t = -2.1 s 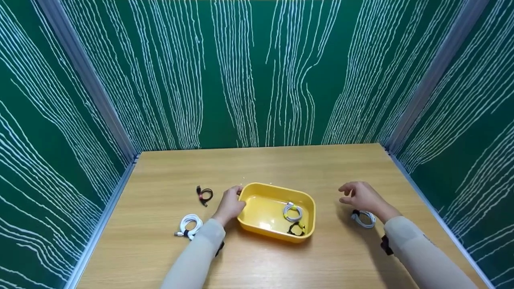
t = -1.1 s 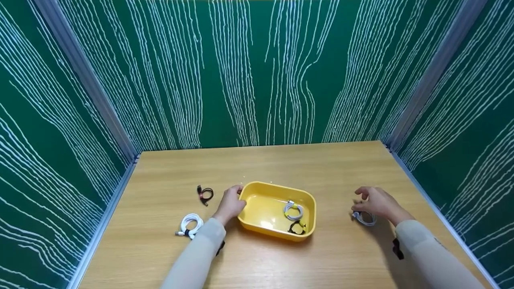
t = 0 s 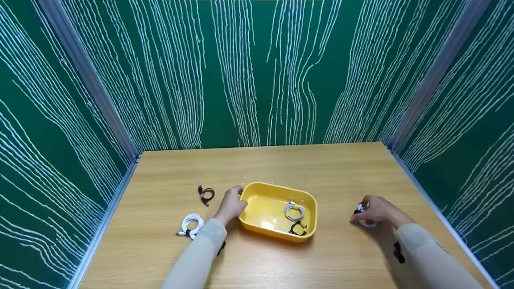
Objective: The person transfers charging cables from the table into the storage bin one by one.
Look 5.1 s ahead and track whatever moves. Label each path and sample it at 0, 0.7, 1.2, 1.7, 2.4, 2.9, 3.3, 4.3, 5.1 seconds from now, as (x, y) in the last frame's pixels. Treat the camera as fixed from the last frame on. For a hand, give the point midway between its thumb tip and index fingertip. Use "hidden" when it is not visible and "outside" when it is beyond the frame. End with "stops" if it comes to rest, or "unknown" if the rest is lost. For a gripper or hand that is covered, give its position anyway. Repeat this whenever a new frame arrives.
coiled white cable with black strap: (365, 217) (362, 216) (359, 217) (356, 212) (350, 201) (345, 195) (340, 193) (322, 190) (302, 197)
right hand: (368, 210) (367, 209) (370, 212) (368, 206) (360, 194) (354, 188) (350, 184) (331, 182) (311, 188)

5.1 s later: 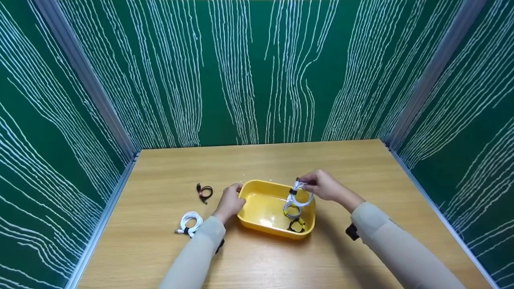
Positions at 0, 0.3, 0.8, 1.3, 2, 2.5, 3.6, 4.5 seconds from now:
coiled white cable with black strap: (300, 194) (294, 200) (286, 207) (282, 213) (277, 217) stops
right hand: (310, 185) (303, 189) (294, 195) (289, 202) (285, 209) (285, 211) (292, 199) (311, 187)

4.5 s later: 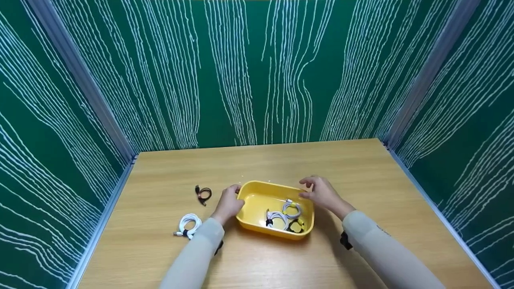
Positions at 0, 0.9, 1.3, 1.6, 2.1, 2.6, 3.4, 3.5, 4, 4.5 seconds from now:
left hand: (254, 194) (253, 194) (255, 193) (254, 189) (246, 183) (238, 181) (226, 189) (226, 191) (222, 196) (221, 197)

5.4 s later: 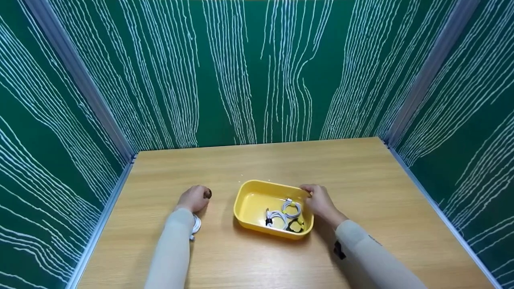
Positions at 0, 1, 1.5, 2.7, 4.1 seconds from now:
coiled black and red cable: (206, 193) (208, 189) (213, 185) (237, 180) (266, 199)
left hand: (219, 197) (218, 194) (226, 190) (249, 188) (274, 199)

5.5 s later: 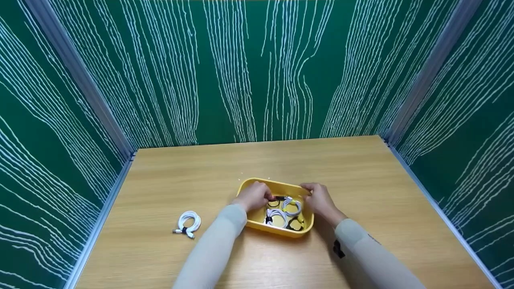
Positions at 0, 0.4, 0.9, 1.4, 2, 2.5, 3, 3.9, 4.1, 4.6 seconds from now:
left hand: (280, 200) (279, 198) (281, 194) (275, 188) (263, 185) (252, 186) (238, 188) (218, 197) (215, 200) (206, 206)

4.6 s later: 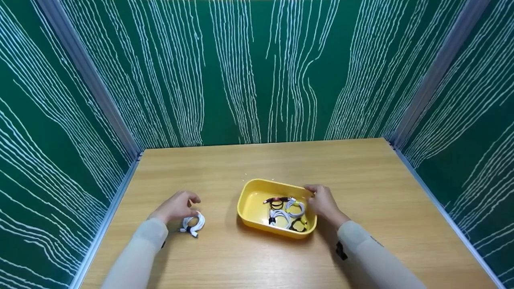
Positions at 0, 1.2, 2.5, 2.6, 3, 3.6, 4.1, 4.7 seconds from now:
coiled white cable with black strap: (192, 222) (193, 222) (199, 209) (200, 207) (206, 201) (218, 194) (232, 192) (250, 194)
left hand: (210, 206) (204, 216) (210, 200) (211, 198) (217, 192) (231, 185) (245, 182) (262, 183)

